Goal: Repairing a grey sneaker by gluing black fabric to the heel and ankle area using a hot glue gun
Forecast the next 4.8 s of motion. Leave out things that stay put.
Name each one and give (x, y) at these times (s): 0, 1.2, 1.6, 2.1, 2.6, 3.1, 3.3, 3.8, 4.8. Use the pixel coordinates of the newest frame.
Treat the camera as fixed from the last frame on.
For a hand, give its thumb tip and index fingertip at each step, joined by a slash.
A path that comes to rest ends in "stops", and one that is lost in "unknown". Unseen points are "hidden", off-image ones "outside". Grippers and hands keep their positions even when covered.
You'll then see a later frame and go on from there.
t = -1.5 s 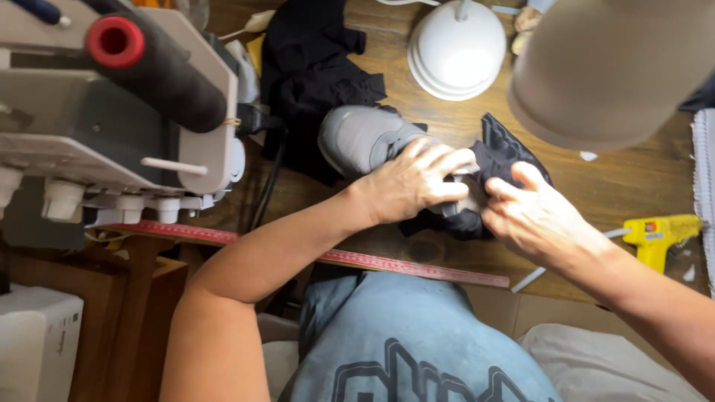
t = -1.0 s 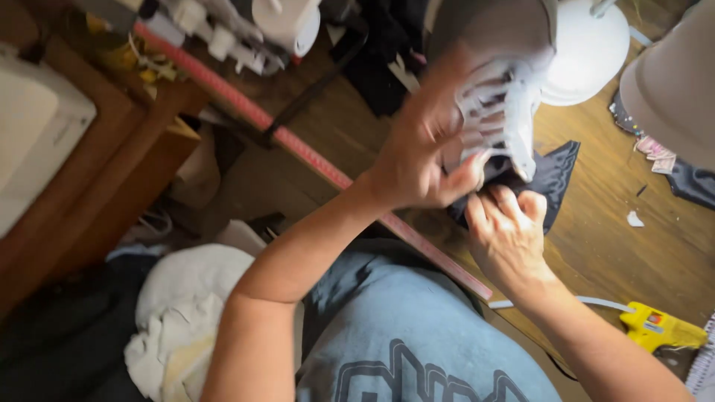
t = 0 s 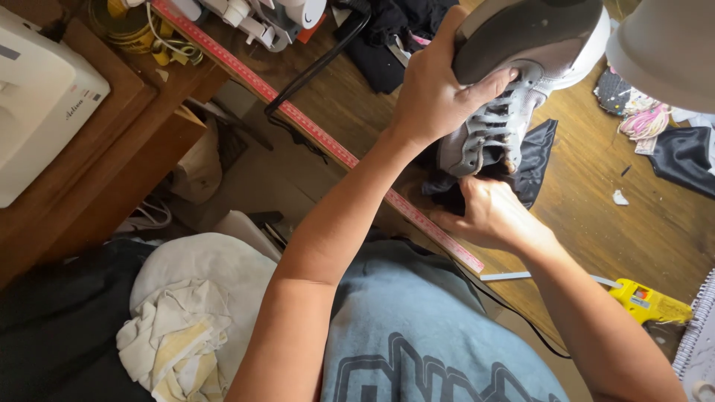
grey sneaker: (508, 84) (511, 72) (519, 81) (489, 64) (485, 86) (434, 98) (432, 101) (367, 100) (433, 130)
black heel fabric piece: (458, 192) (457, 185) (457, 189) (449, 182) (444, 196) (441, 198) (447, 197) (453, 172) (526, 184)
left hand: (513, 76)/(475, 35) (519, 50)/(488, 8) (533, 57)/(504, 15) (491, 40)/outside (493, 63)/(453, 44) (428, 82)/(388, 29) (445, 86)/(406, 44) (352, 78)/(322, 70) (426, 139)/(394, 104)
right hand: (437, 217)/(469, 204) (484, 200)/(477, 178) (439, 225)/(466, 195) (438, 223)/(455, 170) (422, 223)/(452, 212) (418, 221)/(442, 214) (443, 221)/(448, 208) (510, 198)/(523, 188) (462, 219)/(490, 201)

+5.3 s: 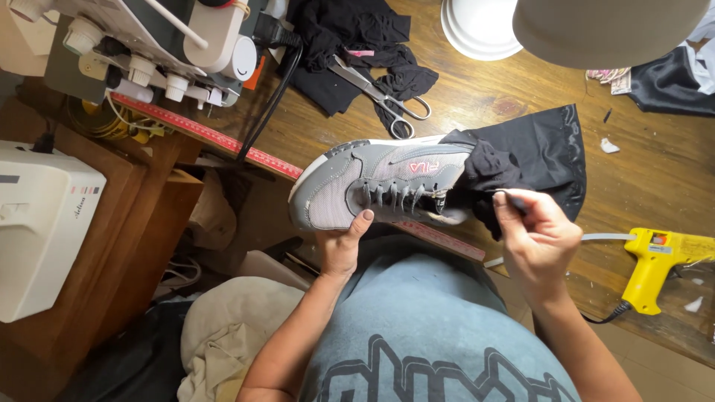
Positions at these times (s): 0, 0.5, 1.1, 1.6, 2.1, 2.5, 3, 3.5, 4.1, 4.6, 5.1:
grey sneaker: (385, 181) (395, 191) (378, 222) (396, 237) (426, 233) (431, 225) (429, 225) (425, 232) (438, 236) (442, 233) (440, 230)
black heel fabric piece: (489, 173) (498, 178) (484, 159) (531, 181) (548, 168) (542, 160) (546, 162) (534, 178) (539, 176) (543, 174) (544, 171)
yellow hot glue gun: (659, 255) (659, 255) (659, 255) (659, 255) (659, 255) (659, 255) (685, 247) (565, 250) (555, 205) stops
left hand: (370, 209)/(342, 187) (309, 250)/(304, 171) (412, 258)/(435, 208) (498, 193)/(496, 193) (507, 149)/(518, 165) (512, 153)/(520, 163) (515, 159)/(526, 152) (508, 175)/(519, 162) (523, 179)/(528, 164) (524, 175)/(528, 160) (521, 171)/(525, 155)
right hand: (504, 194)/(504, 190) (508, 209)/(504, 206) (504, 176)/(502, 172) (543, 201)/(535, 198) (578, 192)/(602, 187) (581, 226)/(583, 214) (647, 271)/(701, 262) (556, 283)/(536, 269) (524, 203)/(526, 227) (520, 212)/(523, 234) (508, 216)/(517, 223)

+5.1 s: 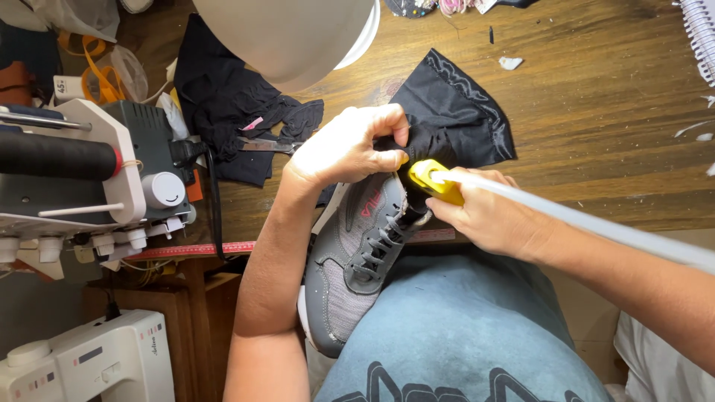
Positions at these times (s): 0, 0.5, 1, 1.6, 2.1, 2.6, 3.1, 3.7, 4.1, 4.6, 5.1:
black heel fabric piece: (422, 145) (423, 151) (421, 150) (412, 152) (413, 150) (413, 146) (414, 151) (415, 149) (407, 149) (412, 145) (416, 147)
yellow hot glue gun: (436, 181) (436, 186) (430, 190) (495, 185) (602, 108) (596, 143) stops
left hand: (400, 158)/(397, 142) (405, 164)/(404, 148) (401, 163)/(398, 148) (387, 159)/(380, 147) (377, 154)/(370, 145) (384, 150)/(376, 138) (389, 155)/(381, 142) (391, 158)/(380, 145) stops
right hand: (425, 199)/(446, 197) (419, 201)/(446, 208) (420, 206)/(444, 200) (498, 220)/(500, 189) (590, 154)/(656, 94) (430, 183)/(437, 183) (429, 218)/(410, 200) (409, 200)/(416, 194) (419, 172)/(424, 173) (424, 164)/(425, 168) (407, 200)/(405, 201)

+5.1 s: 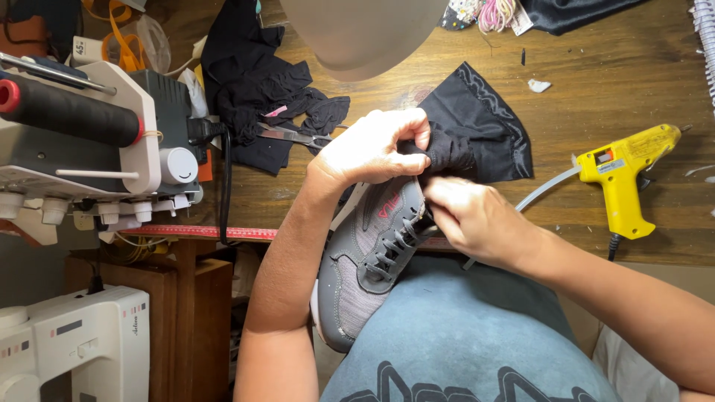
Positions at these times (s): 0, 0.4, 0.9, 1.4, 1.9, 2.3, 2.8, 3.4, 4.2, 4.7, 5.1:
grey sneaker: (371, 248) (368, 249) (369, 247) (373, 248) (375, 248) (391, 253) (375, 244) (339, 234) (321, 224) (308, 211) (305, 202)
black heel fabric piece: (447, 152) (445, 157) (448, 156) (454, 158) (458, 170) (465, 185) (442, 174) (399, 152) (393, 161) (395, 155) (405, 168)
left hand: (425, 163)/(414, 146) (425, 166)/(416, 149) (425, 165)/(417, 148) (435, 167)/(429, 149) (440, 175)/(437, 154) (448, 199)/(446, 169) (416, 190)/(413, 158) (391, 165)/(386, 85) (375, 194)/(382, 87) (393, 232)/(378, 199) (371, 210)/(381, 211)
right hand: (431, 203)/(427, 204) (457, 223)/(440, 190) (456, 218)/(450, 201) (438, 234)/(444, 221) (456, 245)/(455, 230) (438, 276)/(433, 262) (407, 271)/(424, 262) (361, 222)/(378, 215) (400, 249)/(407, 240) (457, 252)/(471, 256) (445, 232)/(445, 232)

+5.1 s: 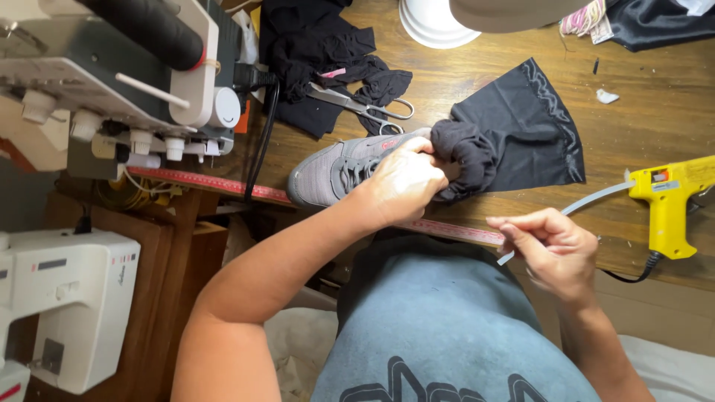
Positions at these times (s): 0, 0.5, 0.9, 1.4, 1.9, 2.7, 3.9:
grey sneaker: (352, 173) (362, 177) (363, 155) (360, 154) (360, 145) (377, 131) (447, 202)
black heel fabric piece: (465, 156) (470, 147) (477, 148) (474, 166) (475, 164) (483, 159) (493, 92)
left hand: (419, 193)/(430, 196) (454, 195)/(453, 172) (454, 192)/(456, 181) (458, 139)/(450, 146) (451, 130)/(445, 132) (454, 167)/(444, 174) (491, 130)/(500, 97)
right hand: (505, 224)/(504, 224) (503, 207)/(517, 214) (492, 194)/(499, 166) (472, 197)/(474, 180) (480, 176)/(489, 177) (484, 177)/(492, 187) (498, 95)/(511, 52)

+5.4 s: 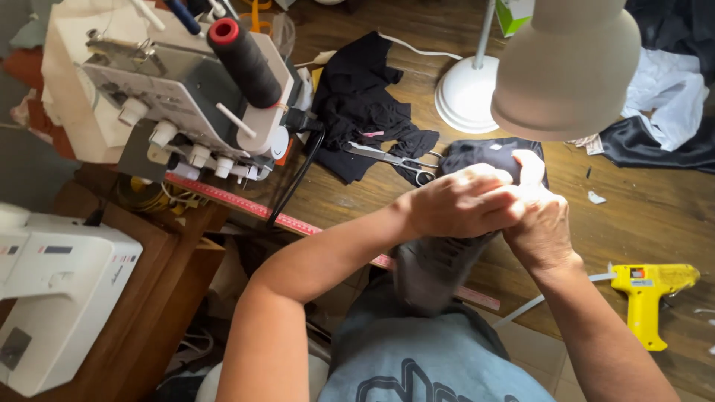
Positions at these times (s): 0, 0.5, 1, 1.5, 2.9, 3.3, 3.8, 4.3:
grey sneaker: (441, 255) (454, 262) (467, 244) (470, 253) (466, 263) (465, 252) (460, 253) (462, 246)
black heel fabric piece: (486, 159) (494, 163) (501, 168) (514, 170) (524, 173) (513, 167) (521, 173) (516, 172)
white shoe insole: hidden (516, 230) (364, 173) (372, 156) stops
left hand: (519, 216)/(515, 209) (534, 154)/(548, 156) (370, 119)/(386, 95) (509, 213)/(500, 199) (526, 232)/(510, 212) (519, 203)/(511, 203) (519, 210)/(507, 193) (498, 195)/(497, 190)
right hand: (502, 193)/(522, 161) (510, 198)/(528, 159) (519, 189)/(534, 153) (566, 222)/(576, 202) (557, 184)/(557, 190) (545, 190)/(555, 184) (536, 181)/(544, 178) (543, 209)/(547, 212)

